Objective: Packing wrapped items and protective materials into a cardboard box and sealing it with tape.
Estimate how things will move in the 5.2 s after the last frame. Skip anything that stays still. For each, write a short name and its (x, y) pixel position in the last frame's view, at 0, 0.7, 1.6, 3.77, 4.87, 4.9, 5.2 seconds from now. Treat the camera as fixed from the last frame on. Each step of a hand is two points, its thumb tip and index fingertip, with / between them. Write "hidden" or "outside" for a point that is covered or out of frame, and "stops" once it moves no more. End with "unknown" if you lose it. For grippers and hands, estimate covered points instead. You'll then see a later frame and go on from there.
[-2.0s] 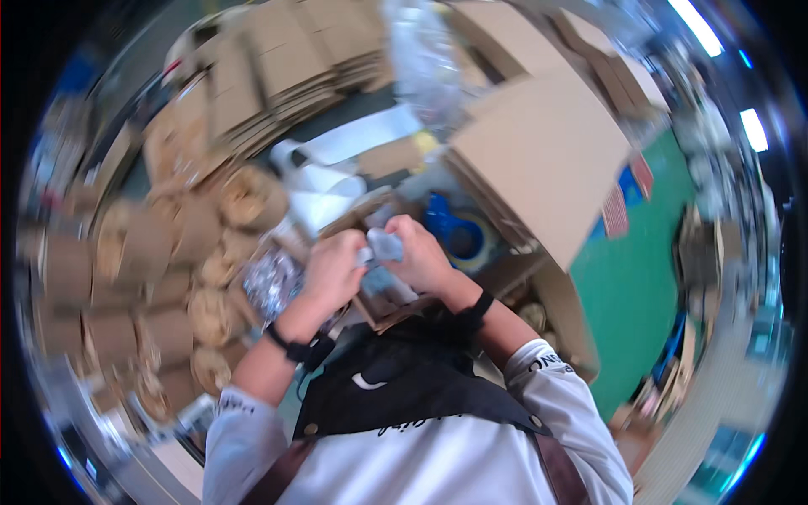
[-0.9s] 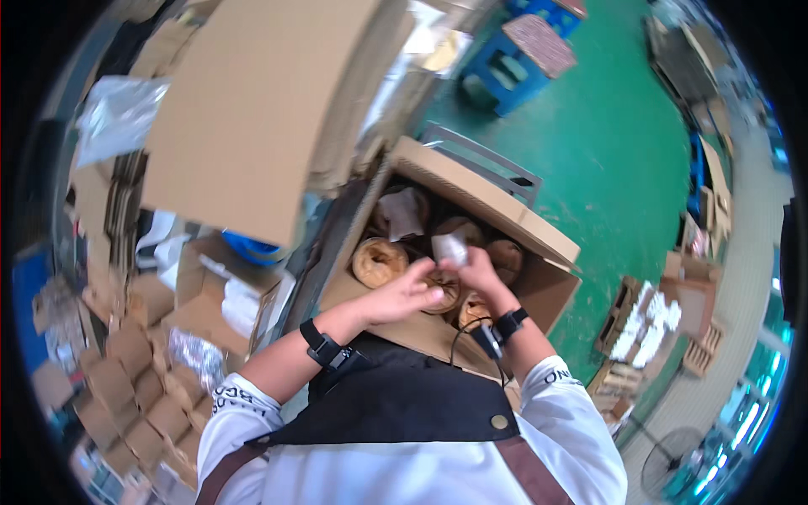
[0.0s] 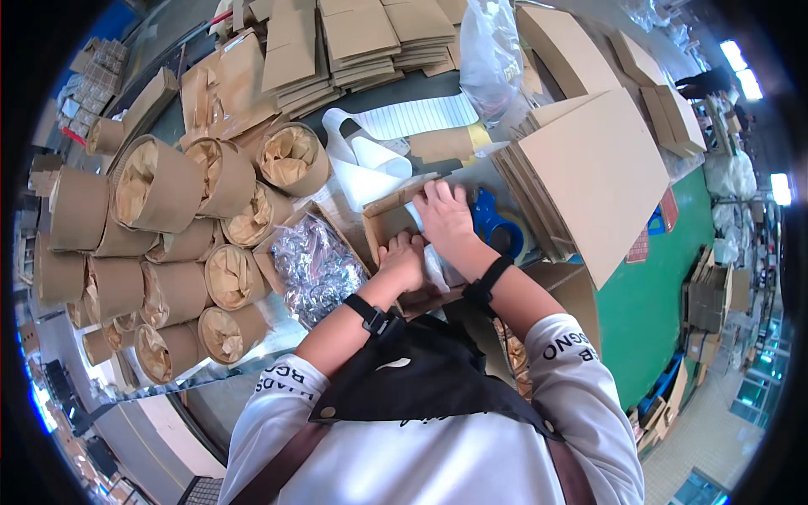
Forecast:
white wrapped packet: hidden hidden (480, 312) (504, 314) stops
white wrapped packet: hidden hidden hidden (555, 377) (513, 355) stops
white wrapped packet: hidden hidden hidden (419, 254) (512, 375) stops
left hand: (436, 294)/(418, 240) (421, 286)/(425, 250) (536, 337)/(529, 317) (425, 268)/(419, 234) (484, 369)/(483, 353) (479, 368)/(478, 351) (451, 330)/(451, 306)
right hand: (428, 218)/(424, 201) (423, 221)/(422, 210) (545, 357)/(553, 357) (557, 377)/(563, 349) (506, 385)/(515, 380) (506, 384)/(514, 380) (504, 382)/(507, 376)

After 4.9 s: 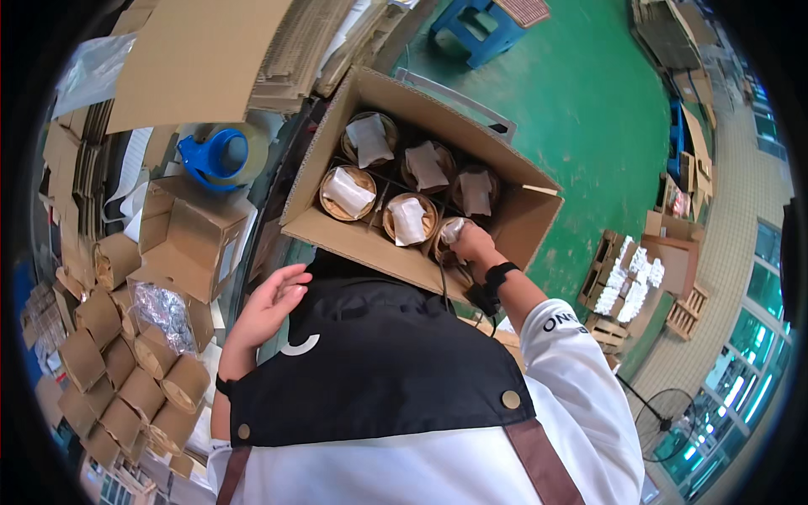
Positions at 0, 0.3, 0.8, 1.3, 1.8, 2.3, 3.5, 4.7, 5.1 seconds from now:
small open cardboard box: (192, 236) (192, 236) (80, 251) hidden hidden hidden hidden hidden hidden
white label strip: (131, 181) (131, 181) (131, 181) (131, 181) (131, 181) (135, 233) (221, 274) (244, 250) (252, 252)
left hand: (304, 295)/(308, 270) (245, 283)/(216, 270) (98, 311)/(97, 311) (125, 392)/(107, 355) outside (124, 288)/(142, 276) (214, 332)/(261, 300) (283, 302)/(256, 271) (266, 288)/(298, 271)
right hand: (452, 245)/(463, 232) (450, 243)/(454, 233) (444, 249)/(448, 247) (391, 251)/(397, 245) (221, 272)/(215, 261) (143, 257)/(146, 246) (291, 304)/(274, 305) (306, 246)/(291, 211) (331, 271)/(315, 274)

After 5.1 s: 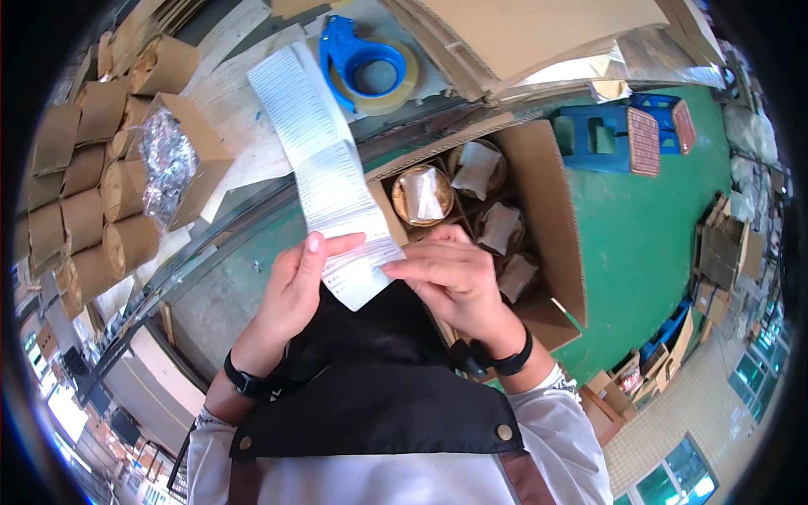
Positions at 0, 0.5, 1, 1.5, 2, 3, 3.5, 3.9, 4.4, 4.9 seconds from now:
white label strip: (328, 183) (298, 178) (332, 198) (308, 185) (348, 211) (362, 204) (325, 186) (356, 208) (355, 206) (365, 218)
left hand: (321, 235)/(359, 240) (330, 256)/(317, 206) (335, 262)/(374, 251) (344, 273)/(341, 229) (351, 271)/(382, 267) (349, 250)/(386, 257) (355, 259)/(358, 226) (380, 310)/(390, 269) (362, 285)/(390, 283) (357, 296)/(385, 291)
right hand: (405, 274)/(394, 268) (477, 184)/(496, 159) (410, 281)/(397, 267) (457, 250)/(487, 216) (417, 303)/(413, 298) (425, 300)/(418, 289) (524, 273)/(540, 256) (412, 313)/(406, 262) (413, 303)/(413, 285) (407, 314)/(405, 299)

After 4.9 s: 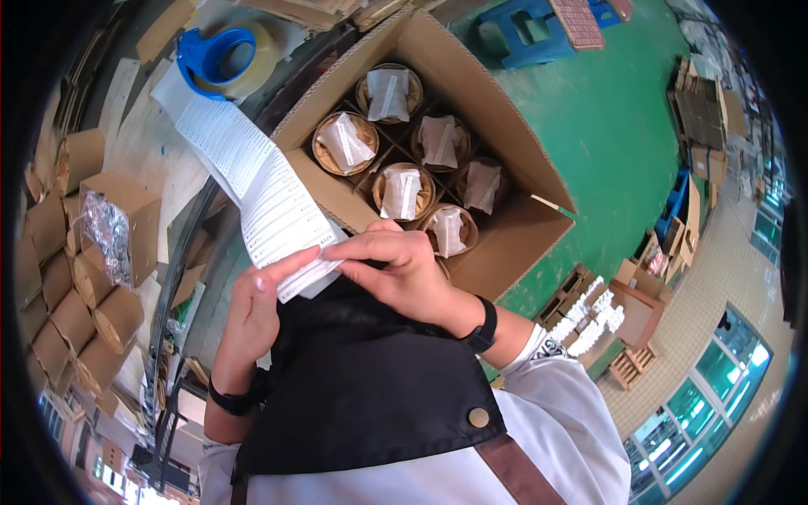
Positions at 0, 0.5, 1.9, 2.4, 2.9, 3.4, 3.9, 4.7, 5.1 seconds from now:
white label strip: (265, 189) (229, 183) (111, 81) stops
metal rings in clear bags: hidden hidden hidden hidden hidden hidden (86, 242) (391, 148) (363, 131)
left hand: (267, 267)/(312, 252) (188, 243)/(233, 210) (145, 279)/(155, 254) (122, 282)/(111, 273) (123, 288)/(107, 279) (108, 303)/(99, 291) (59, 269)/(69, 238) (400, 131)/(406, 134) (374, 121)/(373, 107)
right hand: (345, 266)/(333, 251) (459, 238)/(462, 234) (104, 218)/(98, 207) (110, 227)/(106, 225) (149, 239)/(124, 233) (144, 224)/(136, 226) (88, 243)/(92, 235) (419, 124)/(399, 136) (395, 106)/(394, 117)

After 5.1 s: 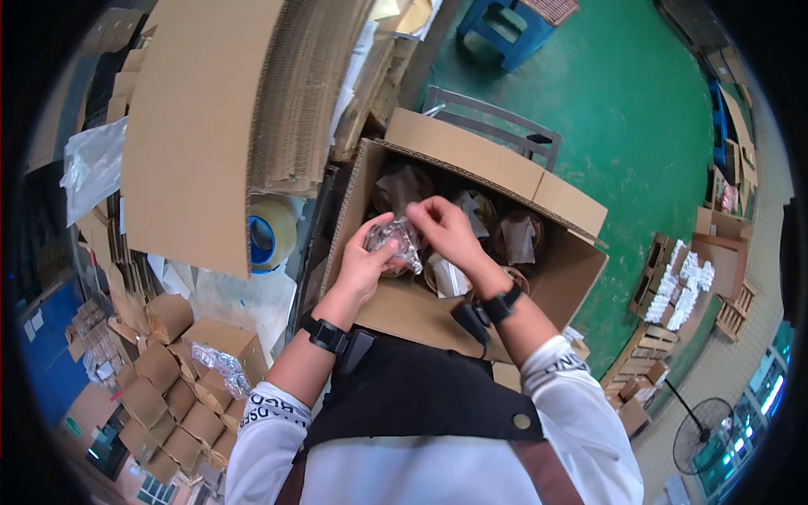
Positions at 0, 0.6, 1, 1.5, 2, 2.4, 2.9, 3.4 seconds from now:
flat cardboard sheet: (196, 133) (196, 133) (196, 133) (196, 133) (196, 133) (196, 133) (196, 133) (163, 154)
metal rings in clear bags: (394, 240) (415, 239) (425, 233) (439, 252) (429, 269) (408, 255) (384, 238) (314, 358)
metal ring in clear bag: hidden (466, 228) (473, 209) (473, 209) (473, 209) (473, 209) (473, 209) hidden
metal ring in clear bag: hidden hidden (503, 239) (528, 245) (528, 245) (528, 245) (528, 245) hidden
metal ring in clear bag: hidden hidden hidden hidden hidden (441, 268) (458, 255) (458, 255)
left hand: (397, 237)/(393, 218) (431, 231)/(426, 231) (435, 239)/(434, 227) (456, 269)/(454, 254) (442, 284)/(437, 276) (405, 266)/(397, 270) (322, 310)/(326, 292) (183, 257)/(208, 235)
right hand: (410, 212)/(415, 216) (474, 227)/(469, 220) (509, 239)/(523, 215) (469, 286)/(475, 280) (439, 283)/(441, 278) (456, 273)/(455, 265) (392, 248)/(401, 239) (389, 261)/(360, 216)

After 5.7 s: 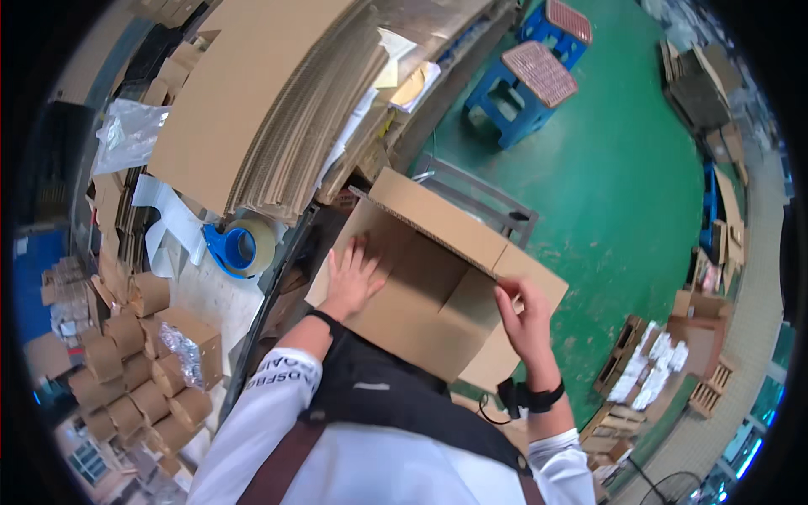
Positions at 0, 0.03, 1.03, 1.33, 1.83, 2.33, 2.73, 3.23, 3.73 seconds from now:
large cardboard carton: (429, 284) (425, 284) (379, 277) (408, 295) (397, 295) (397, 295) (397, 295) (390, 291) (416, 304)
blue tape dispenser: (237, 245) (237, 245) (261, 242) (415, 337) (447, 340) (442, 337) (374, 299) (375, 304) (492, 357)
left hand: (378, 283)/(374, 254) (381, 277)/(376, 248) (329, 270)/(348, 258) (378, 282)/(362, 260) (414, 303)/(417, 300) (426, 311)/(427, 315) (338, 258)/(341, 262) (367, 269)/(348, 265) (349, 258)/(342, 260)
right hand: (477, 310)/(493, 279) (482, 281)/(508, 250) (257, 274)/(263, 259) (454, 324)/(459, 345) (466, 329)/(477, 338) (462, 326)/(473, 336) (380, 284)/(410, 298) (381, 286)/(413, 298) (504, 350)/(506, 358)

